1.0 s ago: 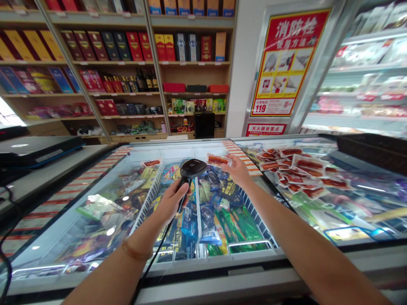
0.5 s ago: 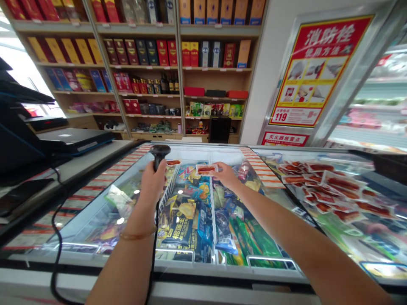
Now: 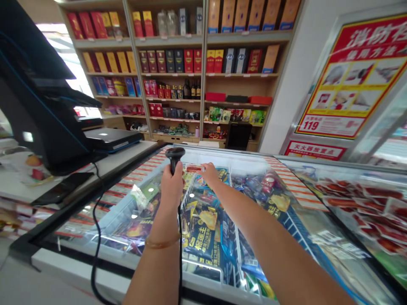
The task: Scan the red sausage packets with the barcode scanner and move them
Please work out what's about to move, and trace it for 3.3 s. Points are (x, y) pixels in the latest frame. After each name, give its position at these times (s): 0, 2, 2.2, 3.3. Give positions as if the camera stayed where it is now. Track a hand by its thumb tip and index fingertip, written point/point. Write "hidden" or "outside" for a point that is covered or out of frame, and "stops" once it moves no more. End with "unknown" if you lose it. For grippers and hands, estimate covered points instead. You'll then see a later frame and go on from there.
black handheld barcode scanner: (174, 158) (241, 184) (240, 182) (242, 186)
red sausage packet: (193, 169) (202, 171) stops
red sausage packet: hidden hidden (321, 171) (263, 178)
left hand: (183, 162)/(181, 169) (244, 196)/(236, 198) (242, 192)/(235, 196) (244, 196)/(237, 199)

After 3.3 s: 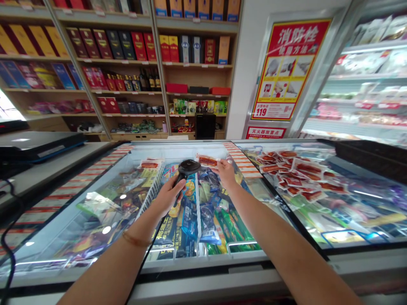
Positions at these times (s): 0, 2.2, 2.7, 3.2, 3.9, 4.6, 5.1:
black handheld barcode scanner: (187, 171) (175, 164) (185, 169) (186, 169) (182, 170) (185, 172) (122, 169)
red sausage packet: (207, 161) (145, 169) stops
red sausage packet: hidden hidden hidden (274, 150) (205, 162) (206, 160) (172, 168)
left hand: (187, 179)/(185, 184) (177, 170)/(176, 176) (187, 177)/(184, 181) (188, 177)/(186, 184) (183, 176)/(182, 184) (186, 178)/(184, 185) (131, 169)/(132, 178)
right hand: (216, 160)/(215, 161) (244, 160)/(240, 158) (322, 163)/(324, 168) (288, 145)/(285, 144) (213, 159)/(215, 161) (214, 159)/(216, 160) (186, 165)/(188, 165)

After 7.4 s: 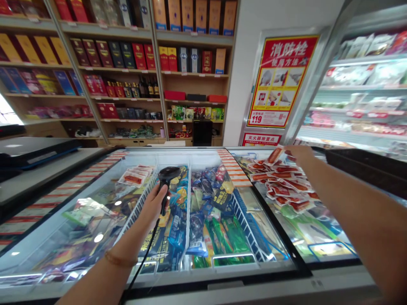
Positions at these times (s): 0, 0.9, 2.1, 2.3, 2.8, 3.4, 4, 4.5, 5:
black handheld barcode scanner: (168, 177) (176, 183) (164, 184) (144, 181) (61, 203) (154, 180) (166, 178) (168, 179) (169, 180)
red sausage packet: hidden (202, 181) (205, 176) (195, 174) (129, 182) (133, 178) stops
red sausage packet: hidden hidden hidden hidden hidden hidden hidden (246, 155) (196, 172)
left hand: (169, 185)/(168, 190) (177, 191)/(176, 195) (167, 185)/(167, 193) (144, 179)/(147, 190) (66, 210)/(72, 219) (157, 184)/(157, 190) (166, 185)/(166, 190) (168, 186)/(167, 191) (169, 187)/(169, 193)

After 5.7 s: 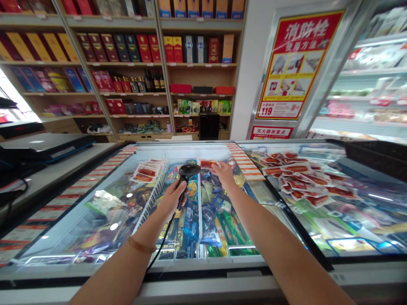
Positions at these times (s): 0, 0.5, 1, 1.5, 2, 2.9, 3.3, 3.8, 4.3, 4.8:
black handheld barcode scanner: (188, 174) (169, 174) (79, 197) (100, 196) (173, 174) (183, 174) (183, 176) (186, 177) (195, 180) (196, 181)
red sausage packet: (209, 164) (210, 164) (152, 175) (146, 173) (140, 184) stops
red sausage packet: hidden hidden hidden hidden hidden (273, 154) (215, 180) (223, 180) (224, 166) (221, 168)
left hand: (188, 182)/(186, 188) (174, 176)/(174, 185) (85, 199)/(91, 207) (103, 202)/(108, 210) (176, 176)/(176, 184) (184, 182)/(183, 187) (185, 183)/(183, 189) (187, 186)/(186, 190) (192, 191)/(192, 195) (192, 193)/(193, 196)
right hand: (211, 164)/(212, 163) (212, 167)/(214, 164) (152, 180)/(159, 176) (146, 184)/(156, 174) (250, 161)/(249, 156) (277, 150)/(279, 150) (214, 178)/(216, 180) (224, 183)/(227, 177) (227, 172)/(228, 166) (224, 172)/(226, 167)

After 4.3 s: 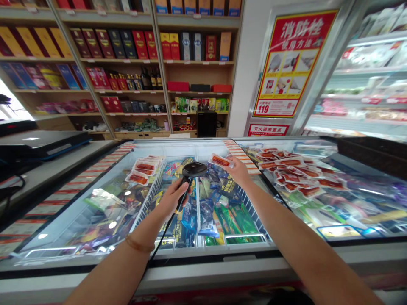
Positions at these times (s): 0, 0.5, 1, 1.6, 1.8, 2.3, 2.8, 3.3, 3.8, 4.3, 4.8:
black handheld barcode scanner: (193, 173) (194, 173) (132, 167) (95, 186) (138, 177) (183, 168) (184, 170) (183, 171) (189, 173) (192, 173) (186, 170)
red sausage packet: (221, 161) (218, 162) (190, 162) (147, 169) stops
red sausage packet: hidden hidden hidden hidden hidden hidden hidden (216, 169) (216, 169) (216, 163) (218, 161)
left hand: (190, 183)/(190, 188) (190, 185)/(190, 189) (136, 170)/(140, 178) (97, 190)/(108, 201) (140, 179)/(146, 188) (186, 175)/(185, 181) (185, 174)/(185, 181) (185, 176)/(185, 182) (189, 180)/(188, 185) (190, 182)/(190, 187) (187, 180)/(187, 184)
right hand: (224, 167)/(225, 161) (221, 167)/(223, 162) (192, 166)/(193, 160) (162, 165)/(164, 157) (187, 164)/(187, 158) (263, 148)/(263, 149) (254, 150)/(255, 153) (223, 160)/(222, 159) (218, 172)/(220, 166) (218, 166)/(219, 162) (222, 165)/(222, 160)

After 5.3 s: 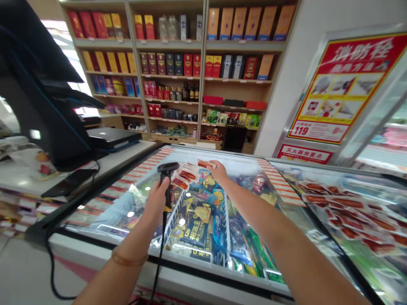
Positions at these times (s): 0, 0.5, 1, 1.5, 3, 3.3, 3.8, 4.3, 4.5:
black handheld barcode scanner: (167, 174) (164, 179) (233, 180) (232, 183) (247, 195) (246, 194) (205, 176) (138, 182) (162, 179)
red sausage packet: (205, 164) (192, 165) (192, 165) (192, 165) (192, 165) (192, 165) (192, 165) hidden hidden
red sausage packet: hidden hidden hidden hidden (266, 187) (265, 187) (238, 174) (191, 169) (191, 169)
left hand: (171, 176)/(170, 183) (166, 182)/(170, 190) (236, 186)/(233, 192) (234, 190)/(231, 195) (246, 205)/(242, 209) (245, 204)/(241, 207) (211, 182)/(205, 187) (146, 184)/(145, 193) (169, 183)/(166, 190)
right hand: (207, 166)/(208, 162) (209, 170)/(209, 165) (286, 180)/(284, 178) unknown

